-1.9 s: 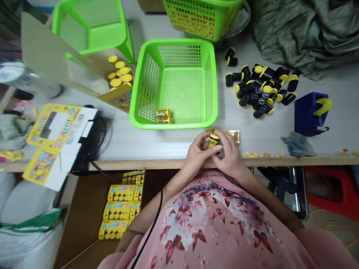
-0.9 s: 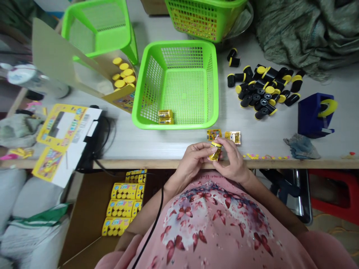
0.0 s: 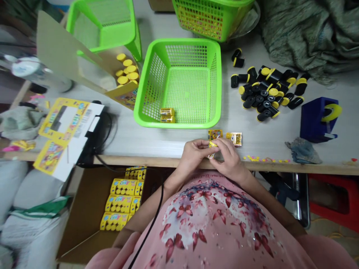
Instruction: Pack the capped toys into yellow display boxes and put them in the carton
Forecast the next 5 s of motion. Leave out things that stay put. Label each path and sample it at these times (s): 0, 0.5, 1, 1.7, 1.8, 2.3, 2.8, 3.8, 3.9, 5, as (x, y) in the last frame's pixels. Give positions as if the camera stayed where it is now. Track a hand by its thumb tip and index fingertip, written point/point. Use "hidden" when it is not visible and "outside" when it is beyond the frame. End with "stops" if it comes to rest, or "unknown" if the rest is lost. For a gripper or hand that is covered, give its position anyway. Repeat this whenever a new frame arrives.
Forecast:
yellow printed label sleeve: (212, 152) (214, 147) (211, 150) (206, 146) (207, 147) (211, 150) (213, 151) (213, 157) stops
left hand: (223, 151)/(215, 146) (217, 145)/(215, 149) (214, 146)/(214, 147) (217, 149)/(209, 141) (218, 149)/(209, 141) (211, 144)/(212, 137) (211, 141)/(211, 139) (215, 145)/(213, 135) (215, 146)/(212, 135) (222, 152)/(215, 148)
right hand: (213, 154)/(210, 141) (214, 151)/(214, 135) (213, 156)/(218, 134) (207, 155)/(219, 133) (210, 155)/(217, 136) (217, 155)/(218, 142) (220, 157)/(217, 154) (214, 159)/(216, 142) (214, 159)/(217, 142) (213, 158)/(213, 143)

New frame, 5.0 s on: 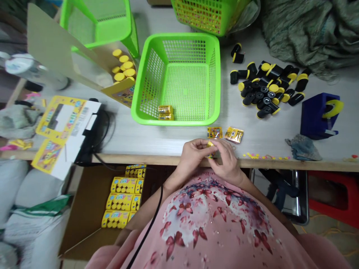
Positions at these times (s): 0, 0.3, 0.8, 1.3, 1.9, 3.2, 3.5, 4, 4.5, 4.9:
left hand: (221, 149)/(214, 145) (220, 147)/(219, 146) (218, 152)/(212, 151) (213, 149)/(214, 153) (218, 151)/(211, 151) (213, 146)/(217, 152) (214, 151)/(213, 153) (219, 151)/(216, 150) (217, 152)/(210, 155) (214, 159)/(216, 150)
right hand: (213, 155)/(212, 140) (212, 154)/(221, 136) (208, 155)/(209, 143) (212, 156)/(213, 139) (209, 157)/(208, 143) (209, 159)/(212, 142) stops

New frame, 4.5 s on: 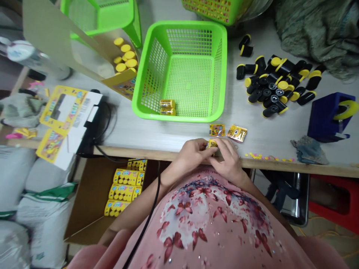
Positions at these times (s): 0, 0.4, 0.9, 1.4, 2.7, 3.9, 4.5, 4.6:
black toy with yellow cap: (213, 146) (212, 147) (210, 151) (211, 153) (212, 151) (212, 144) stops
yellow printed label sleeve: (213, 147) (212, 148) (210, 152) (211, 155) (211, 152) (213, 146) stops
left hand: (219, 151)/(211, 153) (214, 158)/(217, 148) (211, 155)/(216, 149) (210, 153)/(219, 137) (212, 151)/(216, 144) (214, 145)/(214, 144) stops
right hand: (209, 153)/(210, 139) (211, 153)/(212, 140) (215, 154)/(211, 146) (221, 146)/(214, 141) (221, 145)/(219, 149) (213, 151)/(215, 132) stops

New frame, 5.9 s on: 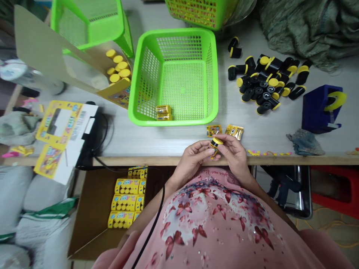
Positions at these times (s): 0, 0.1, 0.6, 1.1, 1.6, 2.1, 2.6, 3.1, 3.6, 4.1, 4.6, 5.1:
black toy with yellow cap: (216, 144) (217, 144) (225, 136) (214, 139) (215, 138) (225, 132) (250, 124) (261, 128) stops
yellow printed label sleeve: (214, 153) (214, 153) (210, 148) (203, 150) (203, 149) (202, 147) (201, 145) (204, 143) (207, 148) (207, 149) (210, 149) (215, 148)
black toy with yellow cap: hidden hidden hidden hidden hidden hidden hidden (273, 102) (233, 137) (222, 144) (222, 147) (217, 141)
left hand: (217, 151)/(215, 144) (216, 152)/(214, 144) (212, 150)/(209, 143) (209, 156)/(204, 142) (211, 155)/(207, 143) (206, 153)/(202, 142) (206, 150)/(202, 140) (205, 148)/(200, 139) (212, 154)/(209, 142) (214, 156)/(210, 145) (216, 156)/(212, 143) (217, 146)/(215, 140)
right hand: (219, 145)/(217, 138) (220, 145)/(218, 138) (230, 140)/(232, 137) (216, 151)/(211, 146) (216, 148)/(220, 149) (225, 134)/(226, 123) (246, 127)/(252, 118) (270, 107)/(280, 102) (242, 141)/(240, 131) (226, 148)/(224, 139) (226, 150)/(223, 142) (221, 147)/(217, 138)

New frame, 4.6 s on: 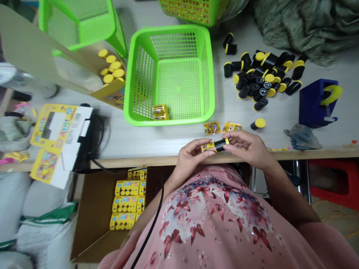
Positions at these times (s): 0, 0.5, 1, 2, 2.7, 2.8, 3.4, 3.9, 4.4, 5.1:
yellow printed label sleeve: (208, 147) (213, 145) (213, 149) (214, 149) (213, 153) (212, 153) (206, 142) (189, 120) (158, 101) (158, 101)
black toy with yellow cap: (220, 144) (215, 139) (214, 145) (215, 146) (214, 151) (213, 151) (208, 141) (186, 121) (158, 101) (158, 101)
left hand: (214, 154)/(210, 141) (216, 144)/(213, 138) (213, 146)/(215, 143) (213, 143)/(218, 146) (214, 144)/(218, 150) (215, 145)/(214, 150) (214, 150)/(211, 139) (194, 149)/(195, 137) (190, 146)/(196, 141) (205, 142)/(202, 137)
right hand: (224, 148)/(222, 140) (219, 145)/(215, 136) (220, 144)/(213, 135) (213, 154)/(218, 132) (215, 156)/(211, 141) (215, 156)/(210, 142) (210, 150)/(206, 128) (189, 128)/(176, 117) (161, 96)/(158, 91) (306, 136)/(303, 138)

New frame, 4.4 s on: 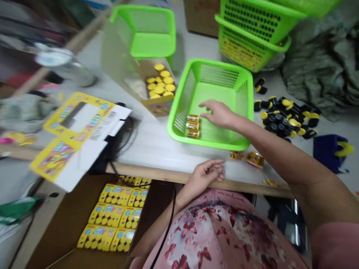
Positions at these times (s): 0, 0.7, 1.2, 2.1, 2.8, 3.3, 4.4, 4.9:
black toy with yellow cap: (283, 161) (283, 161) (283, 161) (283, 161) (282, 160) (270, 174) (259, 173) (251, 173)
yellow printed label sleeve: (255, 159) (255, 159) (255, 159) (242, 165) (254, 174) (252, 181) (251, 176) (246, 174)
left hand: (225, 171)/(224, 165) (236, 168)/(227, 161) (232, 170)/(229, 164) (246, 166)/(240, 171) (257, 176)/(246, 171) (256, 184)/(246, 178) (261, 177)/(252, 170) (256, 181)/(251, 172)
right hand: (198, 115)/(196, 110) (318, 179)/(314, 180) (251, 162)/(248, 153) (246, 165)/(243, 155) (278, 160)/(283, 154) (277, 173)/(265, 163) (264, 179)/(258, 172) (255, 171)/(256, 167)

